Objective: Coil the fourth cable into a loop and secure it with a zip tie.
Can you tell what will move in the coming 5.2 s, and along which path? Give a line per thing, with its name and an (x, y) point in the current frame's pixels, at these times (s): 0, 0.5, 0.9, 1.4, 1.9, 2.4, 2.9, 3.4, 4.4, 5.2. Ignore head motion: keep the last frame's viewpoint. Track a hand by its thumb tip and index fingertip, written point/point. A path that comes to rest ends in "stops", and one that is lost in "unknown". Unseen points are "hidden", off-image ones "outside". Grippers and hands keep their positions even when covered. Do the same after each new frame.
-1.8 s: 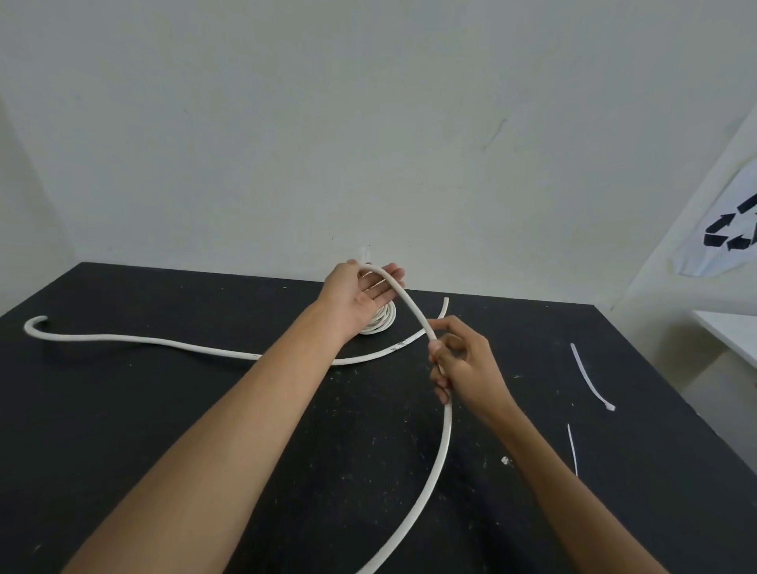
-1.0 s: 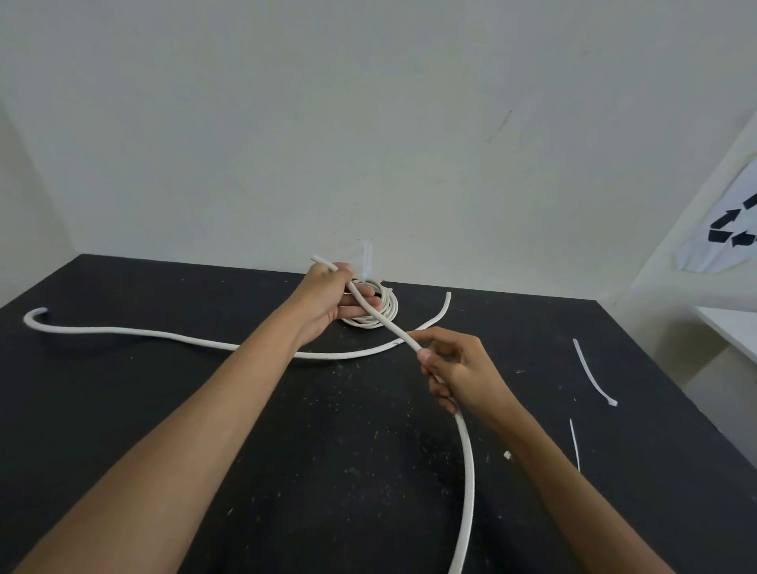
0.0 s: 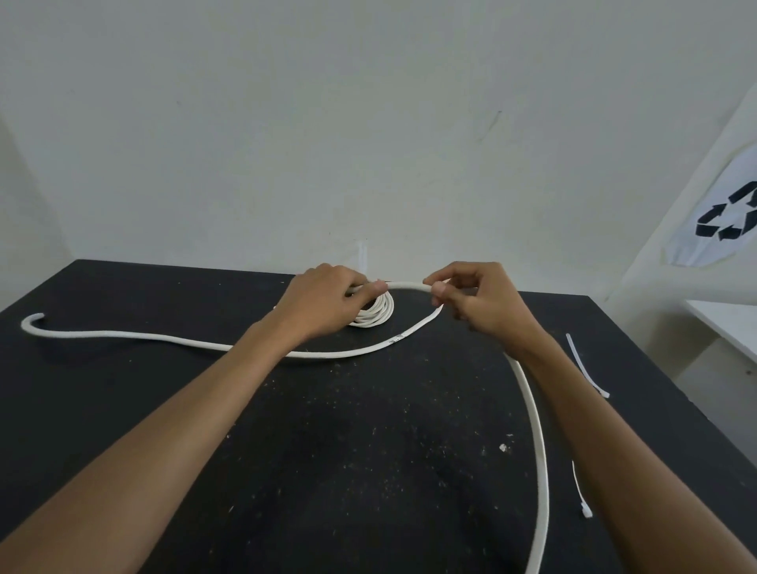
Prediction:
thick white cable: (519, 373) (488, 383) (531, 372) (473, 365) (433, 352) (470, 377) (511, 371) (514, 366) (453, 379) (475, 350)
left hand: (382, 278)/(344, 307) (309, 258)/(314, 288) (327, 266)/(338, 281) (343, 239)/(337, 258) (322, 252)/(323, 271) (324, 261)/(341, 265) (378, 353)/(357, 335) (410, 344)/(370, 333) (437, 297)/(442, 343) (454, 360)/(463, 412)
right hand: (437, 283)/(428, 286) (445, 300)/(447, 318) (475, 291)/(460, 299) (444, 279)/(432, 286) (423, 288)/(412, 302) (446, 288)/(430, 295) (477, 288)/(452, 298) (483, 284)/(463, 298) (447, 286)/(414, 317) (490, 271)/(468, 284)

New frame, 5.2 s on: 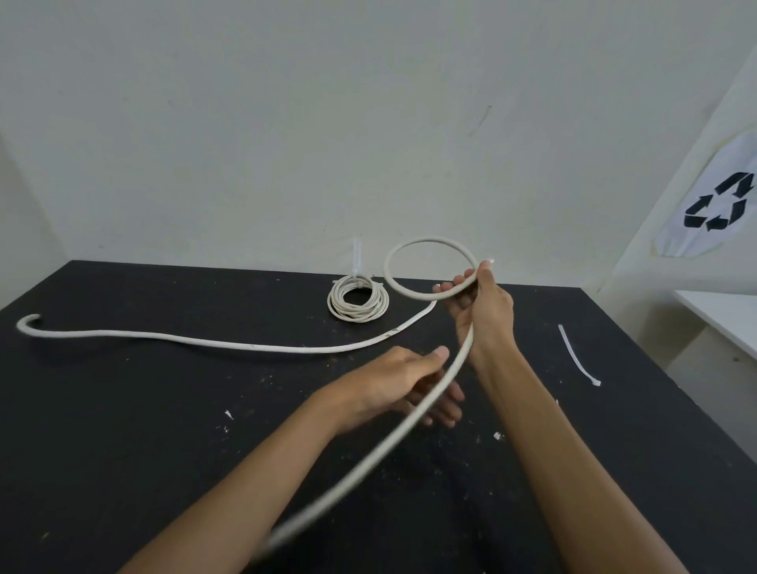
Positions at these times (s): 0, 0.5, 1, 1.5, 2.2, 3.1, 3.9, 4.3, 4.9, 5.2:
thick white cable: (467, 341) (455, 326) (429, 344) (419, 329) (382, 322) (367, 333) (399, 323) (392, 339) (387, 350) (429, 296)
left hand: (447, 350)/(456, 400) (400, 323)/(371, 354) (395, 343)/(357, 340) (372, 281)/(352, 269) (342, 264)/(380, 273) (348, 278)/(384, 285) (370, 288)/(372, 307) (371, 296)/(379, 313) (382, 291)/(392, 306) (363, 279)/(400, 299)
right hand: (482, 263)/(460, 276) (508, 271)/(488, 284) (486, 284)/(482, 310) (451, 266)/(452, 302) (400, 254)/(388, 298) (375, 275)/(374, 303) (424, 273)/(432, 310) (409, 292)/(428, 322) (403, 319)/(411, 325) (454, 276)/(451, 292)

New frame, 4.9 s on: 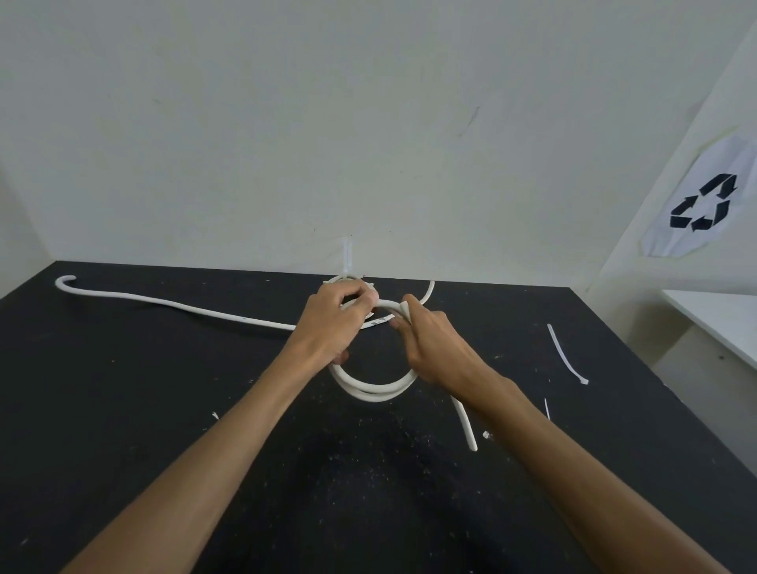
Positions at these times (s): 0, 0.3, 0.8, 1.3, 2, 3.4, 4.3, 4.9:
thick white cable: (376, 350) (418, 296) (456, 290) (419, 297) (390, 316) (462, 355) (440, 354) (442, 357)
white zip tie: (548, 411) (548, 411) (548, 411) (548, 411) (548, 411) (548, 411) (525, 417) (514, 424)
left hand: (371, 291)/(381, 306) (352, 279)/(389, 299) (414, 366)/(420, 381) (356, 284)/(380, 302) (348, 286)/(368, 314) (460, 311)/(445, 332) (425, 312)/(412, 343) (426, 315)/(416, 347)
right hand: (391, 319)/(400, 325) (442, 275)/(440, 292) (484, 296)/(478, 301) (453, 299)/(445, 306) (419, 308)/(418, 321) (544, 432)/(572, 455) (541, 436)/(551, 433) (547, 423)/(545, 422)

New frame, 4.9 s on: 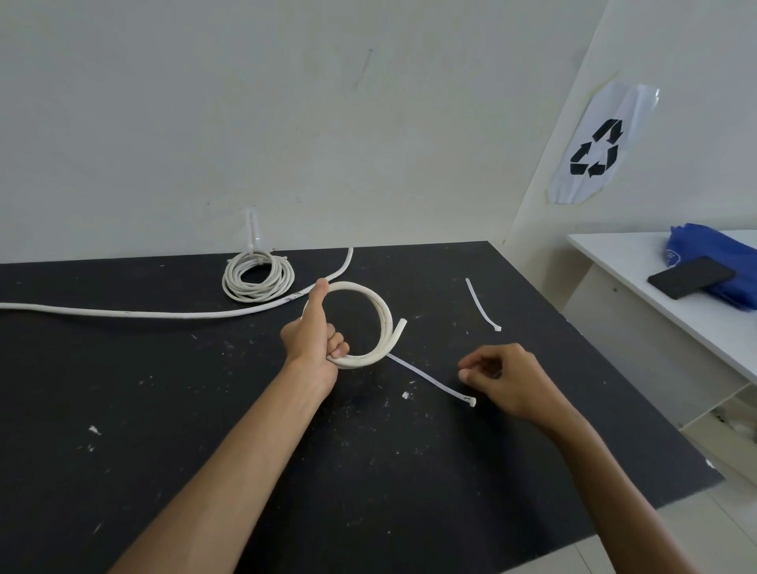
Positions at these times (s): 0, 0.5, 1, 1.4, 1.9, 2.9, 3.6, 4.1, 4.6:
thick white cable: (354, 325) (352, 318) (320, 288) (306, 286) (303, 283) (305, 287) (302, 291) (295, 296) (294, 288)
white zip tie: (432, 380) (414, 366) (318, 303) (308, 305) (305, 296) (298, 293) (317, 336) (303, 326) (308, 310)
left hand: (333, 284)/(325, 318) (326, 279)/(321, 314) (274, 247)/(289, 285) (259, 243)/(269, 290) (252, 244)/(271, 283) (260, 245)/(275, 279) (255, 250)/(284, 281) (244, 261)/(249, 307) (237, 254)/(251, 308)
right hand: (462, 374)/(460, 373) (450, 385)/(450, 389) (352, 344)/(352, 347) (343, 334)/(332, 334) (333, 330)/(330, 332) (328, 334)/(317, 329) (320, 348)/(309, 312) (310, 374)/(297, 333) (315, 316)/(293, 310)

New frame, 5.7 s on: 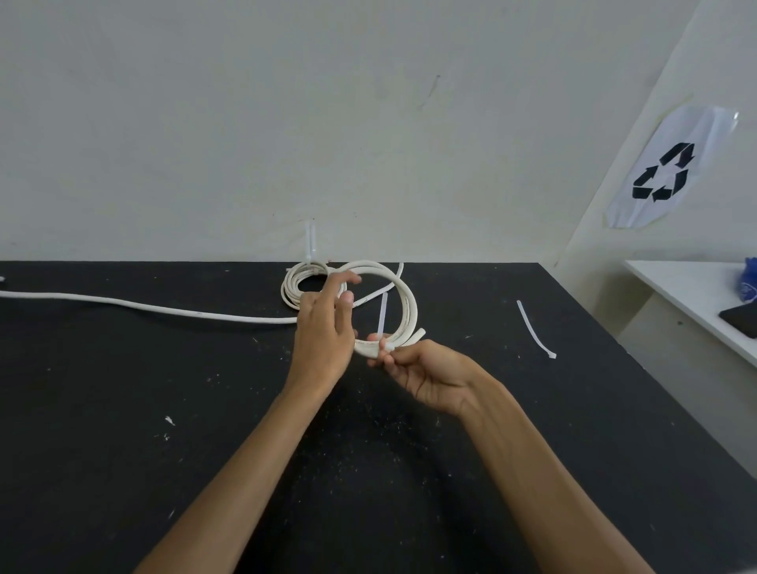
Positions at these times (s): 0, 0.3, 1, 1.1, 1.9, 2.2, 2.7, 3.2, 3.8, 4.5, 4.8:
thick white cable: (374, 308) (373, 325) (368, 350) (367, 351) (363, 340) (364, 338) (364, 340) (365, 341) (363, 344) (372, 345) (374, 345)
white zip tie: (382, 322) (384, 332) (394, 357) (391, 358) (415, 361) (412, 355) (409, 342) (405, 349) (399, 358) (393, 347) (387, 339)
left hand: (347, 291)/(362, 281) (382, 331)/(386, 322) (390, 367)/(400, 361) (396, 383)/(402, 363) (389, 365)/(396, 352) (391, 357)/(400, 349) (391, 359)/(401, 353) (392, 359)/(402, 354) (389, 365)/(398, 361) (378, 354)/(380, 349) (375, 349)/(376, 336)
right hand: (384, 363)/(365, 346) (394, 373)/(376, 362) (397, 380)/(385, 373) (398, 378)/(383, 371) (432, 370)/(414, 361) (423, 346)/(410, 335) (408, 337)/(417, 329) (407, 342)/(409, 327) (400, 343)/(407, 342) (409, 320)/(404, 327) (397, 320)/(397, 322)

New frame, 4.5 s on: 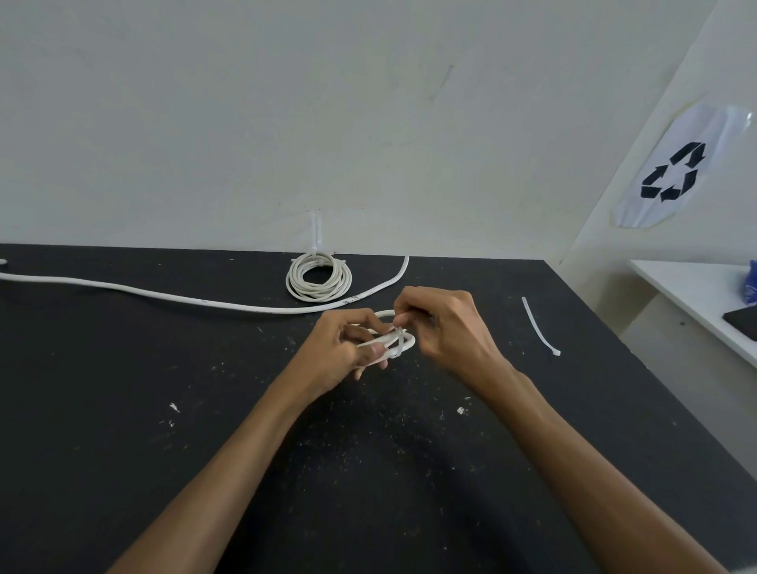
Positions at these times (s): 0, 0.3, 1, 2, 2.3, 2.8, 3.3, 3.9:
thick white cable: (378, 337) (381, 337) (374, 331) (337, 353) (339, 354) (345, 358) (338, 350) (331, 352)
white zip tie: (400, 340) (395, 331) (387, 313) (342, 294) (346, 297) (347, 299) (343, 286) (332, 281)
left hand: (385, 346)/(387, 341) (382, 341)/(383, 328) (372, 317)/(378, 303) (333, 271)/(344, 287) (334, 275)/(348, 281) (342, 279)/(351, 286) (339, 285)/(346, 294) (326, 292)/(339, 301)
right hand: (416, 313)/(412, 320) (406, 313)/(405, 314) (401, 288)/(397, 293) (343, 263)/(351, 276) (347, 266)/(354, 278) (347, 270)/(353, 282) (346, 253)/(349, 267) (334, 244)/(340, 264)

